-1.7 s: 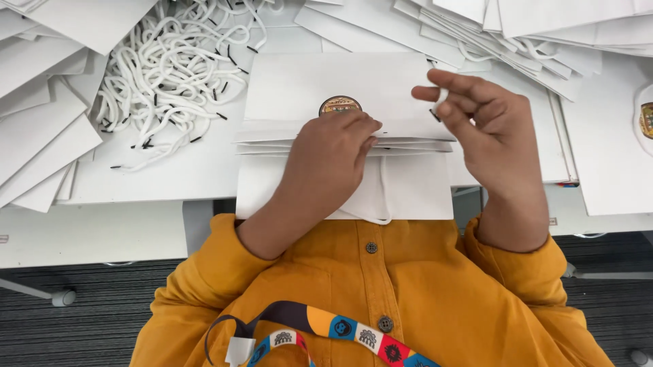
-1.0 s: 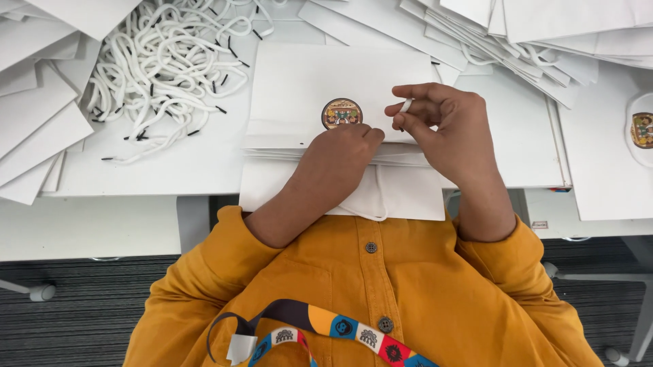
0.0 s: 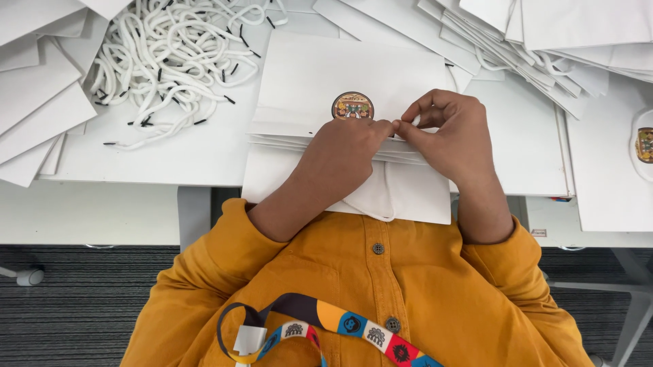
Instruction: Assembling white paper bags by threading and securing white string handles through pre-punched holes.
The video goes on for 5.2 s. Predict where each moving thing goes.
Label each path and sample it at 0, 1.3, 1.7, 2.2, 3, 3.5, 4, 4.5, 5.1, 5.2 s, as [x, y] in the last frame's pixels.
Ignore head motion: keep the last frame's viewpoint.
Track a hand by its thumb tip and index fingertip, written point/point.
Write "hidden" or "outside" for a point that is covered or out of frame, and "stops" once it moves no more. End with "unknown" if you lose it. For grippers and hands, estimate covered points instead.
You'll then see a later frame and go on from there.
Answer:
left hand: [364, 147]/[384, 132] [362, 145]/[375, 136] [365, 143]/[381, 136] [369, 145]/[399, 146] [380, 139]/[398, 132] [388, 150]/[382, 140] [388, 148]/[379, 143] [394, 148]/[379, 148] [382, 147]/[372, 146] [380, 146]/[373, 145]
right hand: [398, 124]/[410, 121] [394, 156]/[395, 133] [400, 148]/[397, 132] [409, 143]/[400, 124] [412, 135]/[403, 123] [409, 137]/[401, 125] [406, 142]/[404, 125] [408, 138]/[405, 121] [402, 147]/[406, 125] [402, 147]/[405, 126]

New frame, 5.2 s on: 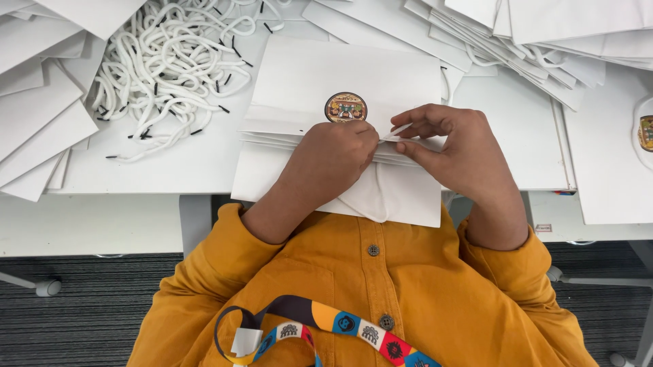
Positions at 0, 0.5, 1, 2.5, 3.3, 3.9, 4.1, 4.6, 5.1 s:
white string handle with black tips: [414, 121] [416, 114] [417, 101] [322, 87] [323, 90] [316, 99] [317, 103] [305, 111] [309, 113]
left hand: [373, 147]/[366, 146] [368, 141]/[373, 138] [367, 144]/[379, 135] [281, 118]/[289, 114] [281, 109]/[288, 113] [268, 112]/[293, 111] [270, 114]/[292, 110] stops
right hand: [396, 147]/[397, 126] [410, 130]/[406, 121] [410, 128]/[410, 114] [310, 99]/[300, 94] [309, 106]/[304, 99] [318, 108]/[291, 68] [304, 99]/[317, 95] [303, 120]/[329, 132] [322, 121]/[344, 126]

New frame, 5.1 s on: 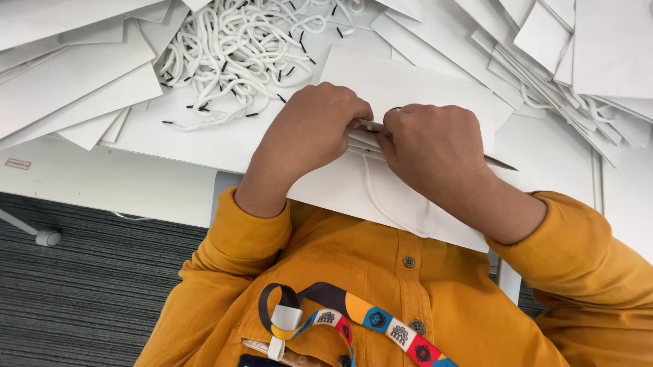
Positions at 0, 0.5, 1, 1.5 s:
white string handle with black tips: [375, 125] [412, 117] [416, 104] [413, 125]
left hand: [343, 121]/[360, 124] [344, 126]/[362, 128] [342, 128]/[365, 129] [369, 146]/[368, 136]
right hand: [385, 135]/[404, 143] [393, 128]/[389, 116] [421, 102]/[421, 104] [424, 121]/[429, 110]

